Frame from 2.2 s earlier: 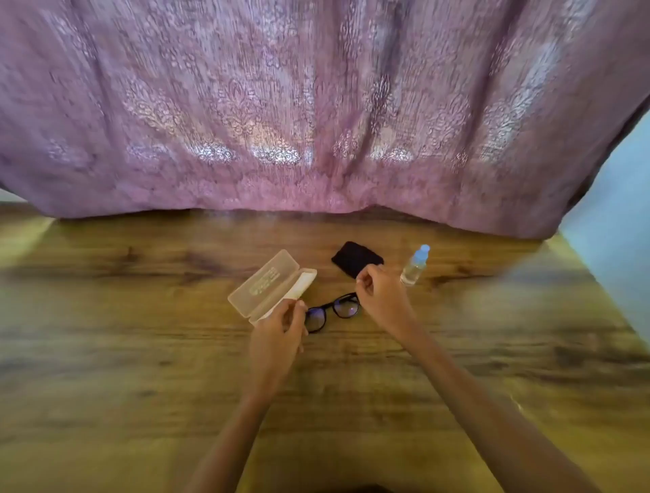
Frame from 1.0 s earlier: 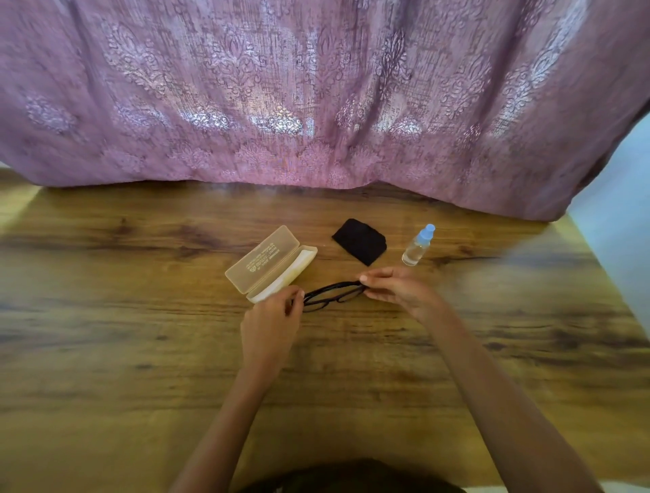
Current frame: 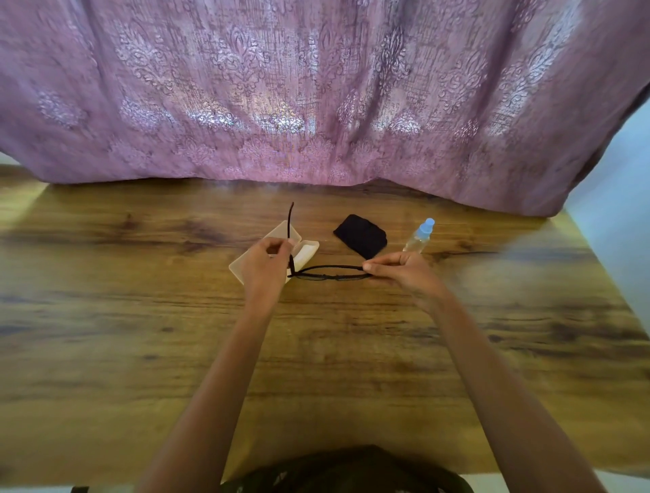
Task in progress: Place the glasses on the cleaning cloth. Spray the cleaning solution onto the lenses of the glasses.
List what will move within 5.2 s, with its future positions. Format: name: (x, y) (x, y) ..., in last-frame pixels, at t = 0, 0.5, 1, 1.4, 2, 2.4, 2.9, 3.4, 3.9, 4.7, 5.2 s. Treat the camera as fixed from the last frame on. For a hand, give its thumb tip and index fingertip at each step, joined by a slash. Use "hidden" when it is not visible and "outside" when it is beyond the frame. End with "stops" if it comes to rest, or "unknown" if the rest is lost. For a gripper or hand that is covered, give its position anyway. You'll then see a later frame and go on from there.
black-framed glasses: (332, 274) (333, 272) (344, 257) (355, 234) (370, 216) (368, 201) (382, 211) (379, 213) (379, 216) (377, 223) (374, 223)
small clear spray bottle with blue top: (419, 238) (419, 238) (419, 238) (419, 238) (419, 238) (426, 230) (394, 228) (380, 244) (375, 250) (414, 236) (444, 232)
left hand: (287, 237)/(286, 239) (289, 235)/(288, 239) (285, 234)/(290, 220) (305, 234)/(315, 228) (316, 231)/(323, 219) (312, 216)/(320, 205) (326, 227)/(333, 210) (320, 235)/(329, 218) (321, 236)/(327, 219) (318, 242)/(325, 227) (315, 241)/(321, 229)
right hand: (365, 269)/(363, 265) (360, 251)/(360, 256) (376, 228)/(377, 232) (386, 209)/(383, 219) (416, 240)/(434, 220) (418, 230)/(437, 209) (368, 250)/(373, 207) (350, 258)/(362, 217) (345, 266)/(359, 223) (376, 250)/(397, 214) (436, 236)/(451, 199)

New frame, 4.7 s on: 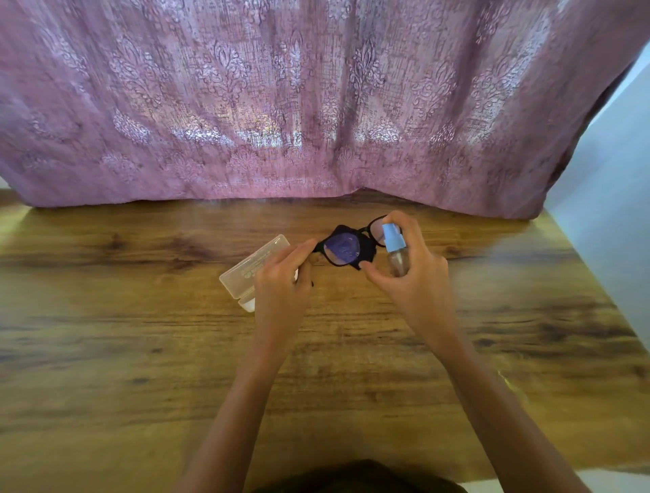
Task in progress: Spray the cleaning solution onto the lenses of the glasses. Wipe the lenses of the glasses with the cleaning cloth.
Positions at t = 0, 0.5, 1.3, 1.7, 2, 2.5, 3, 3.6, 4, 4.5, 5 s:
black-framed glasses: (364, 235) (360, 235) (349, 234) (344, 226) (338, 225) (343, 224) (342, 224) (345, 223) (337, 219) (342, 226) (348, 231)
black cleaning cloth: (355, 249) (355, 249) (355, 249) (355, 249) (355, 249) (355, 249) (355, 249) (355, 249) (343, 239) (331, 233) (357, 239)
small clear spray bottle with blue top: (396, 249) (428, 242) (417, 261) (399, 266) (416, 277) (401, 267) (403, 254) stops
left hand: (306, 256)/(313, 240) (304, 255)/(309, 242) (298, 257)/(299, 240) (294, 252)/(294, 235) (288, 252)/(291, 237) (292, 249)/(295, 235) (292, 247)/(294, 233) (295, 248)/(295, 233) (289, 247)/(288, 231) (293, 251)/(294, 237) (316, 258)/(325, 263)
right hand: (364, 261)/(382, 225) (422, 245)/(434, 208) (407, 264)/(418, 258) (388, 254)/(390, 248) (383, 272)/(383, 266) (410, 280)/(401, 262) (399, 259)/(411, 247) (369, 278)/(371, 266) (358, 258)/(360, 255) (374, 245)/(374, 257) (376, 226)/(379, 231)

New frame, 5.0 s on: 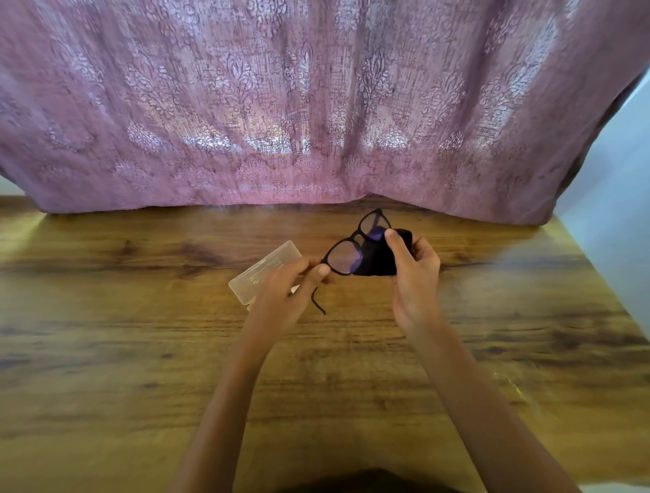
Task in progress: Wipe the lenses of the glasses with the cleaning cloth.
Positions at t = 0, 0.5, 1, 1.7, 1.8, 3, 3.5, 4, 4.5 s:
black-framed glasses: (357, 238) (351, 234) (358, 231) (348, 233) (348, 232) (346, 225) (345, 229) (341, 226) (332, 220)
black cleaning cloth: (384, 254) (375, 263) (347, 266) (364, 245) (360, 244) (344, 263) (362, 244) (361, 241) (348, 257)
left hand: (326, 265)/(335, 270) (323, 253)/(327, 273) (321, 246)/(328, 268) (315, 244)/(332, 262) (313, 243)/(330, 261) (306, 239)/(315, 262) (309, 242)/(327, 258) (302, 240)/(318, 260) (295, 237)/(308, 258)
right hand: (385, 233)/(388, 238) (359, 252)/(359, 239) (346, 262)/(343, 248) (363, 248)/(354, 230) (358, 246)/(350, 229) (340, 260)/(334, 245) (357, 243)/(349, 226) (356, 246)/(348, 224) (344, 256)/(338, 239)

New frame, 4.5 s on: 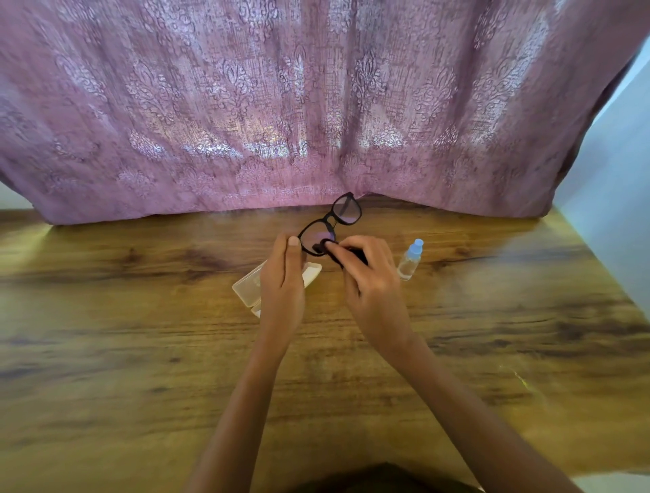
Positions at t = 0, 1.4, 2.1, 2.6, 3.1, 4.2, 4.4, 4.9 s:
black-framed glasses: (331, 220) (343, 248) (344, 250) (335, 244) (336, 249) (330, 244) (336, 249) (336, 245)
black cleaning cloth: (347, 254) (393, 224) (389, 244) (354, 248) (347, 249) (356, 242) (343, 251) (345, 239)
left hand: (295, 237)/(309, 258) (306, 243)/(317, 276) (338, 246)/(341, 261) (327, 238)/(339, 254) (328, 242)/(344, 249) (322, 237)/(328, 256) (325, 246)/(341, 250) (328, 241)/(337, 255)
right hand: (344, 254)/(338, 237) (381, 220)/(378, 216) (380, 227)/(376, 213) (375, 248)/(357, 234) (365, 248)/(352, 235) (376, 246)/(363, 230) (364, 252)/(349, 235) (366, 243)/(352, 226)

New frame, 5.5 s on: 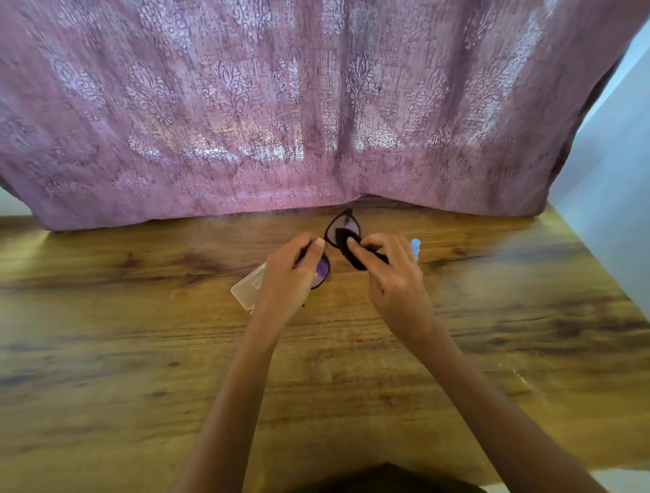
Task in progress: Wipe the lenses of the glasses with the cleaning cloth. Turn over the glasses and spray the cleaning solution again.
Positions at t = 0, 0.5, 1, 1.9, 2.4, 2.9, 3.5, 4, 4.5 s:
black-framed glasses: (329, 245) (334, 251) (331, 249) (322, 251) (317, 230) (315, 227) (319, 234) (345, 236) (344, 234)
black cleaning cloth: (354, 250) (360, 230) (361, 229) (367, 301) stops
small clear spray bottle with blue top: (414, 250) (414, 250) (414, 250) (414, 250) (414, 250) (414, 250) (403, 258) (332, 260) (336, 261)
left hand: (320, 239)/(327, 259) (325, 244)/(332, 261) (321, 243)/(329, 261) (310, 247)/(322, 265) (307, 224)/(308, 214) (285, 224)/(284, 224) (276, 241)/(279, 243) (296, 255)/(308, 242) (295, 253)/(306, 241)
right hand: (374, 252)/(360, 237) (376, 236)/(365, 218) (380, 240)/(367, 217) (370, 215)/(363, 201) (349, 204)/(341, 205) (399, 219)/(405, 206) (403, 254)/(416, 230) (319, 273)/(321, 234) (320, 271)/(324, 235)

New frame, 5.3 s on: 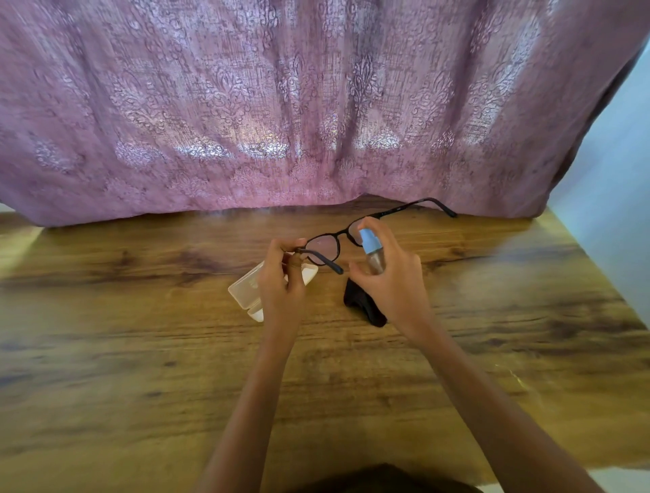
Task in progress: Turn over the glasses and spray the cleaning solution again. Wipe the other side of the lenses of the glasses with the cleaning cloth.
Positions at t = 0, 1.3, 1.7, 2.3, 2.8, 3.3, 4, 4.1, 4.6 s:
black cleaning cloth: (363, 303) (363, 303) (363, 303) (363, 303) (363, 303) (363, 303) (354, 289) (345, 286) (346, 280)
small clear spray bottle with blue top: (374, 251) (417, 254) (413, 265) stops
left hand: (291, 257)/(303, 242) (290, 255)/(297, 249) (292, 257)/(298, 253) (293, 260)/(299, 255) (304, 266)/(305, 256) (297, 250)/(301, 264) (295, 257)/(296, 263) (296, 261)/(299, 264) (303, 265)/(306, 269)
right hand: (350, 260)/(358, 226) (410, 247)/(424, 235) (401, 265)/(415, 259) (403, 229)/(421, 211) (386, 209)/(383, 204) (381, 210)/(380, 201) (355, 288)/(369, 291) (355, 279)/(368, 283) (339, 262)/(345, 262)

